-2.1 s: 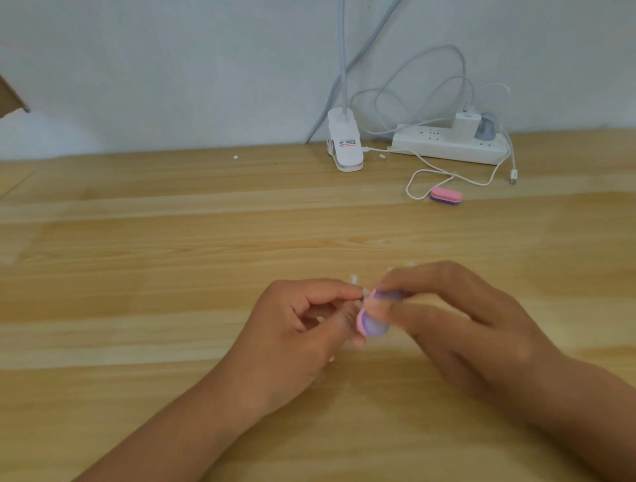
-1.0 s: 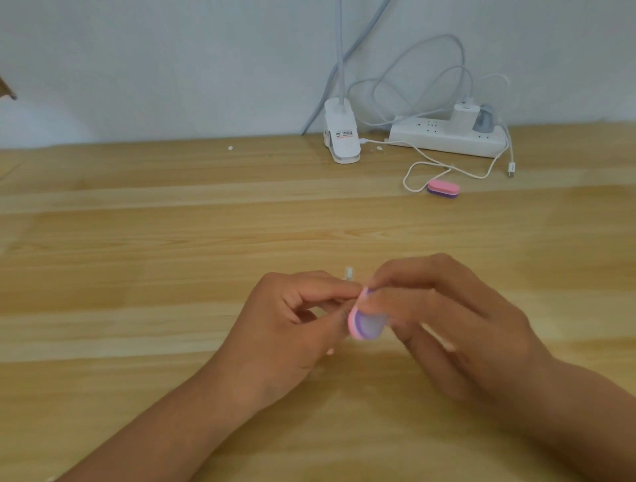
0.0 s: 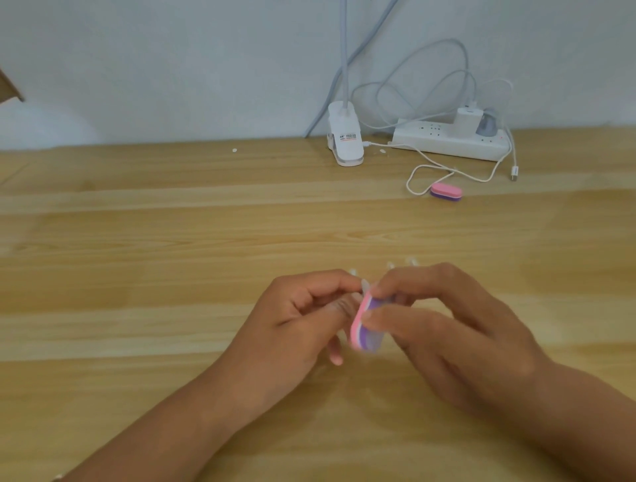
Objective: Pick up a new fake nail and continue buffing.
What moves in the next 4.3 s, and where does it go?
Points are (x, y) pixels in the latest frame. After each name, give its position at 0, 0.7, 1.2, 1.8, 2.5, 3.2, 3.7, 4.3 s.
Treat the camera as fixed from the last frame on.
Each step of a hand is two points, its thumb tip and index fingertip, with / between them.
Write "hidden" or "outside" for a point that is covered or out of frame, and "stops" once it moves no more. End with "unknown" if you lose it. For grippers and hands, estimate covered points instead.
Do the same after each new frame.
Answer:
pink and purple nail buffer block: (369, 323) (391, 292) (370, 326) (379, 308) (378, 297) (385, 293) (370, 311) (383, 302)
clear fake nail on metal peg: (365, 287) (372, 304) hidden hidden (360, 283) (364, 294) stops
left hand: (363, 297)/(387, 314) (369, 308)/(382, 343) (361, 317)/(371, 349) (367, 306)/(367, 340) (359, 293)/(364, 328) (356, 297)/(362, 327) (362, 305)/(380, 330) (362, 302)/(379, 327)
right hand: (378, 326)/(357, 317) (401, 277)/(378, 285) (375, 329)/(362, 336) (405, 288)/(376, 280) (401, 289)/(382, 266) (405, 284)/(380, 274) (398, 299)/(369, 286) (405, 291)/(378, 279)

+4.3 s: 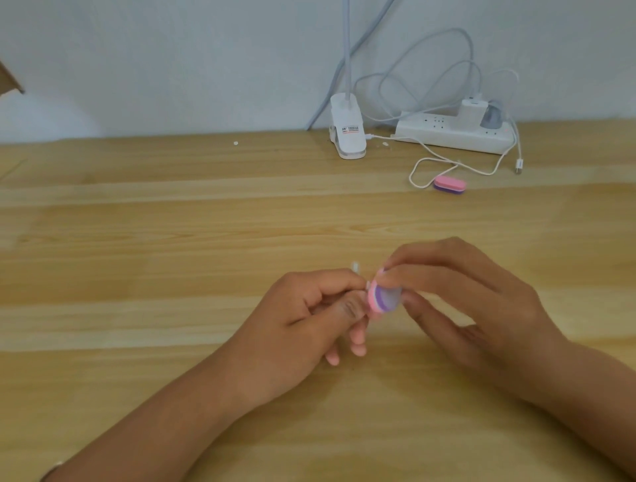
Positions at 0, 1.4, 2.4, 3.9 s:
pink and purple nail buffer block: (385, 294) (377, 303) (368, 320) (372, 317)
left hand: (364, 295)/(381, 319) (365, 285)/(376, 326) (376, 309)/(384, 330) (367, 292)/(375, 329)
right hand: (407, 284)/(380, 272) (402, 291)/(381, 276) (393, 289)/(358, 304) (400, 296)/(370, 284)

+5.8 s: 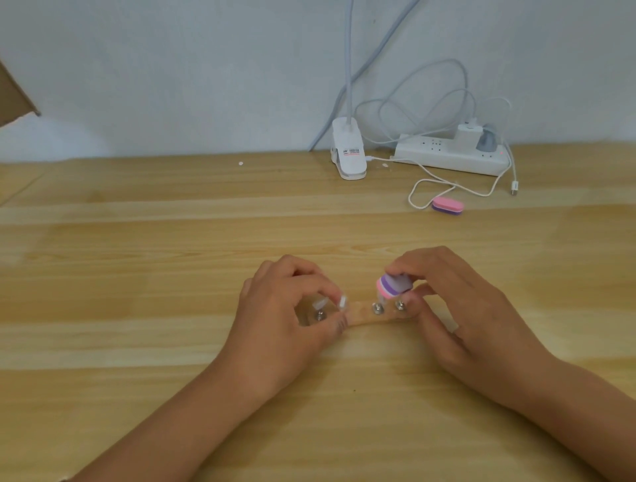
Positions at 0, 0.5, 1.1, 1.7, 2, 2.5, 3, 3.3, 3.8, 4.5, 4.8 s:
pink and purple nail buffer block: (395, 285) (400, 274) (376, 315) (380, 322) (383, 316) (375, 324) (368, 330) (370, 329) (416, 268) (393, 297) (390, 298)
clear fake nail on metal peg: (343, 302) (353, 300) (359, 302) (365, 304) (368, 305) (367, 298) (364, 296) (364, 296) (372, 298) (367, 292) (367, 294)
wooden nail holder base with pegs: (361, 314) (362, 316) hidden hidden hidden hidden hidden hidden (374, 317) stops
left hand: (356, 317)/(354, 302) (351, 300)/(356, 296) (364, 305)/(378, 298) (361, 310)/(373, 310) (363, 307)/(376, 309) (367, 302)/(383, 307) (364, 298)/(384, 307) (365, 296)/(384, 306) (370, 302)/(395, 305) (363, 305)/(384, 323) (369, 307)/(394, 321)
right hand: (410, 294)/(387, 272) (416, 285)/(399, 262) (408, 299)/(378, 284) (411, 299)/(379, 298) (413, 295)/(381, 292) (404, 305)/(371, 298) (395, 312)/(368, 299) (395, 312)/(374, 296) (434, 267)/(423, 245) (408, 294)/(386, 274) (407, 297)/(385, 274)

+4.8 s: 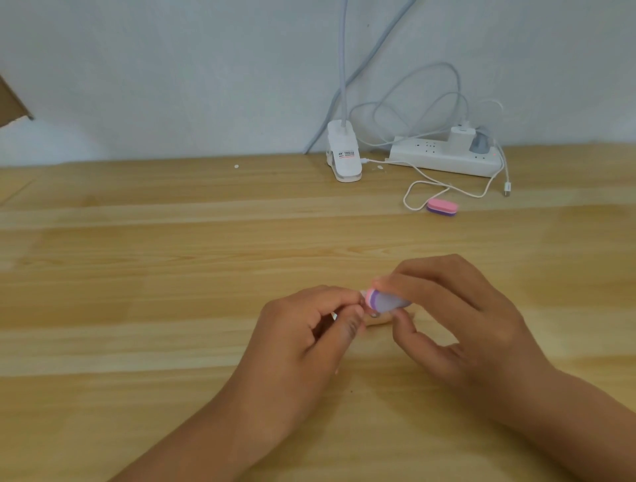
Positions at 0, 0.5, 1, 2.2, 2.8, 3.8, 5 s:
pink and purple nail buffer block: (387, 299) (402, 284) (374, 323) (426, 272) (418, 274) (394, 307) (392, 322)
left hand: (365, 308)/(390, 322) (358, 304)/(375, 336) (362, 311)/(374, 343) (365, 308)/(373, 302) (351, 304)/(360, 297) (385, 322)/(393, 309) (380, 325)/(388, 302)
right hand: (403, 298)/(381, 275) (412, 289)/(398, 269) (400, 303)/(364, 296) (433, 276)/(405, 269) (402, 280)/(403, 256) (402, 316)/(394, 306) (395, 327)/(372, 294)

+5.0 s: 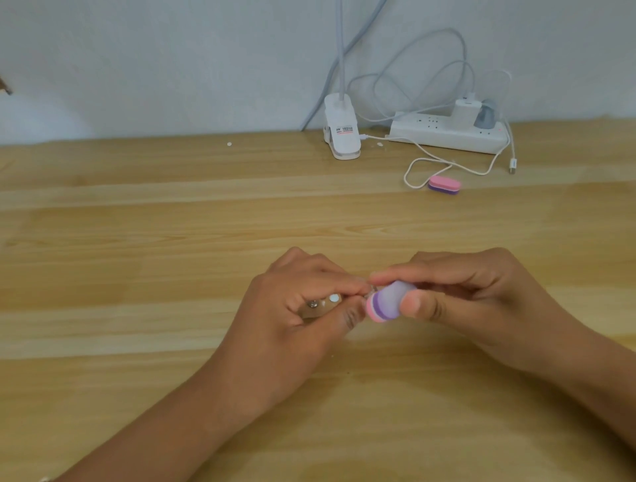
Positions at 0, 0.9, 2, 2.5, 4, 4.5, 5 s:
pink and purple nail buffer block: (391, 301) (395, 291) (392, 295) (394, 298) (401, 301) (401, 306) (398, 318)
clear fake nail on metal peg: hidden (372, 296) hidden (373, 289) (379, 294) (379, 304) (379, 311)
left hand: (378, 304)/(387, 280) (373, 305)/(383, 284) (377, 306)/(391, 296) (375, 299)/(389, 292) (378, 305)/(394, 298) (379, 314)/(398, 316) (378, 318)/(397, 331)
right hand: (393, 305)/(370, 272) (399, 290)/(399, 274) (403, 297)/(401, 276) (415, 302)/(409, 285) (419, 300)/(415, 277) (419, 306)/(418, 287) (408, 324)/(413, 294)

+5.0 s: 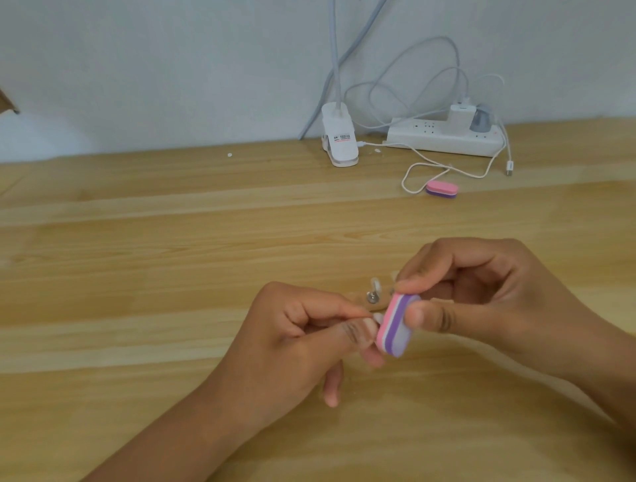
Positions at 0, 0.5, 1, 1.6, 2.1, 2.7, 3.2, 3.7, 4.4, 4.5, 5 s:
pink and purple nail buffer block: (396, 324) (394, 334) (394, 342) (403, 312) (402, 298) (388, 295) (392, 293) (377, 318) (392, 300) stops
clear fake nail on metal peg: (378, 318) (375, 320) (373, 321) (375, 312) (376, 303) hidden hidden (370, 291) stops
left hand: (376, 324)/(396, 337) (370, 327)/(389, 344) (371, 321)/(390, 355) (375, 311)/(375, 349) (372, 313)/(383, 306) (385, 316)/(388, 307) (380, 312)/(387, 302) (370, 308)/(379, 301) (368, 300)/(378, 297) stops
right hand: (406, 329)/(410, 300) (402, 335)/(404, 304) (409, 336)/(407, 318) (403, 308)/(411, 289) (396, 283)/(407, 283) (403, 281)/(408, 284) (405, 281)/(410, 280) (399, 299)/(403, 298) (401, 290)/(409, 282) (400, 290)/(406, 281) (398, 285)/(405, 282)

